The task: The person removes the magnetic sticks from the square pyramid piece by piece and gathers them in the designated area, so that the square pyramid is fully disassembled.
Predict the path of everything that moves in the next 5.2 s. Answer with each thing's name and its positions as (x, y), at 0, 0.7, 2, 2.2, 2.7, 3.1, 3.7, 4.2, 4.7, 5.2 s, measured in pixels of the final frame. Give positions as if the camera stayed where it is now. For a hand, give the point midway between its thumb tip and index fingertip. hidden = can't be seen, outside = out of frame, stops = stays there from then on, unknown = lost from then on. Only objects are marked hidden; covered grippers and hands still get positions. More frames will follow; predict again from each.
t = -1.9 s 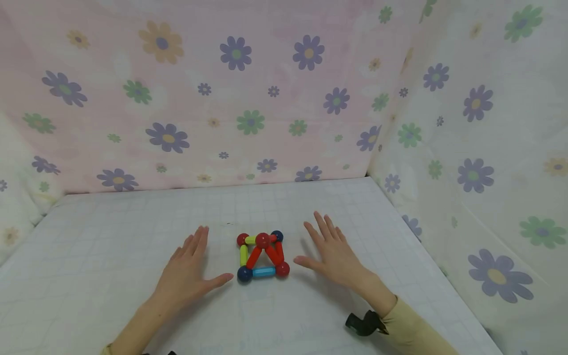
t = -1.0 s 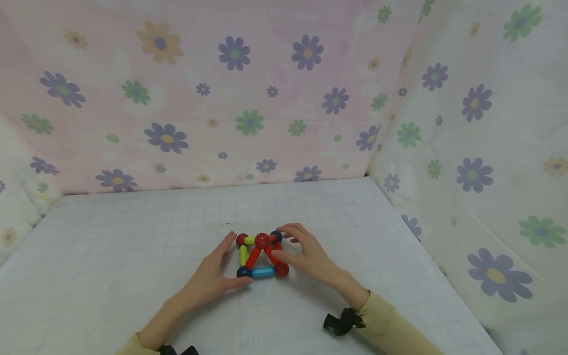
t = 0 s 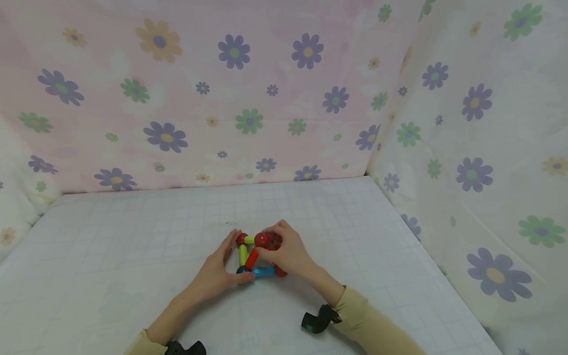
red magnetic ball: (261, 240) (262, 239) (261, 243) (261, 243) (263, 240) (266, 239) (282, 239) (293, 239) (299, 236) (299, 235)
right hand: (263, 244) (261, 245) (262, 249) (263, 249) (263, 246) (266, 246) (280, 244) (292, 242) (300, 239) (300, 239)

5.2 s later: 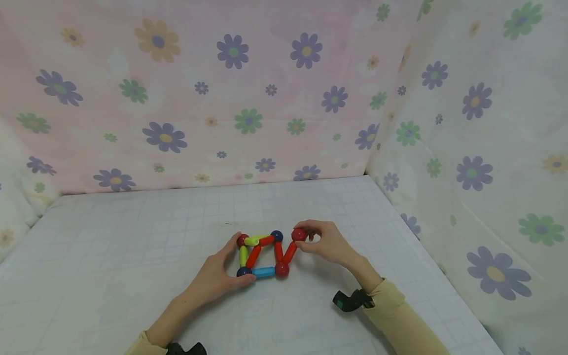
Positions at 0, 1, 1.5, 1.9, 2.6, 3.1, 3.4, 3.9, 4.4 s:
red magnetic ball: (299, 235) (302, 232) (305, 228) (302, 218) (299, 209) (296, 206) stops
right hand: (299, 239) (303, 235) (308, 230) (305, 219) (303, 209) stops

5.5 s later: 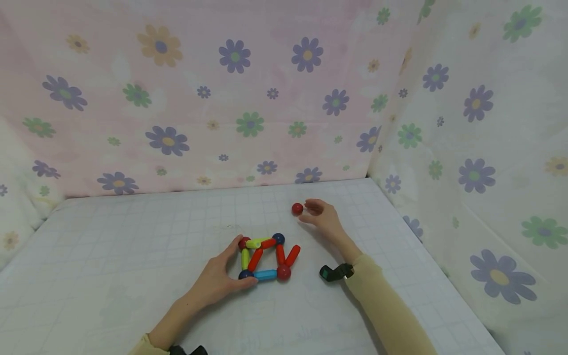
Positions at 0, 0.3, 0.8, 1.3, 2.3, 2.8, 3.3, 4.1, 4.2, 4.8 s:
right hand: (308, 210) (311, 209) (304, 220) (297, 234) (292, 251) (292, 258) (292, 260) stops

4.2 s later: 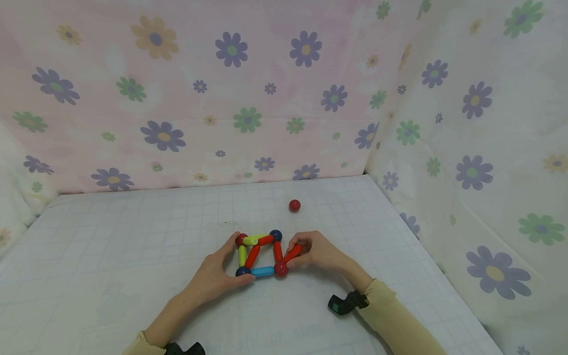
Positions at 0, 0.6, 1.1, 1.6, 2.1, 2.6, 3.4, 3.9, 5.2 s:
red magnetic stick: (294, 252) (294, 254) (296, 255) (295, 254) (299, 239) (295, 224) (299, 209) (301, 209) (298, 216)
right hand: (292, 260) (293, 260) (293, 261) (294, 261) (295, 245) (294, 225) (302, 206) (306, 208) (308, 214)

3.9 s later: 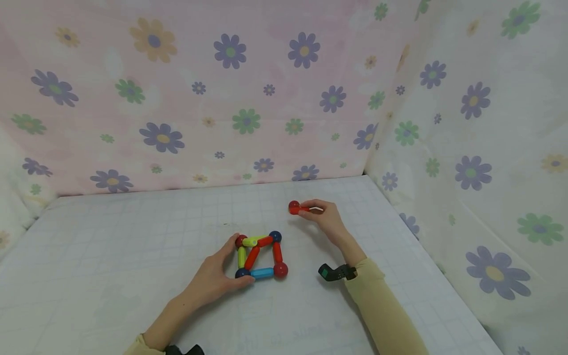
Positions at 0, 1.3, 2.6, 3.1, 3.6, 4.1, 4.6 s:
right hand: (305, 209) (307, 215) (309, 215) (309, 215) (312, 209) (293, 217) (278, 234)

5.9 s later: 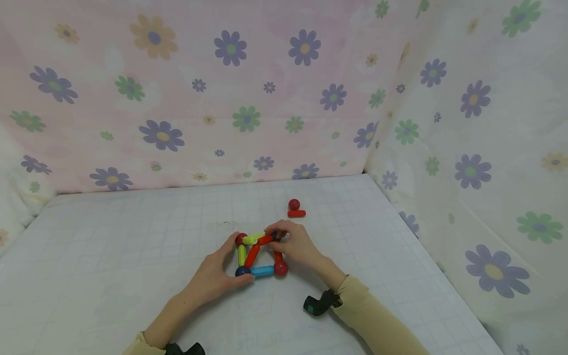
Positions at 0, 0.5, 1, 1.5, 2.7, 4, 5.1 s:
red magnetic stick: (265, 239) (266, 238) (272, 234) (283, 229) (293, 230) (299, 222) (306, 215)
right hand: (272, 240) (272, 241) (276, 237) (282, 235) (287, 234) (297, 223) (310, 216)

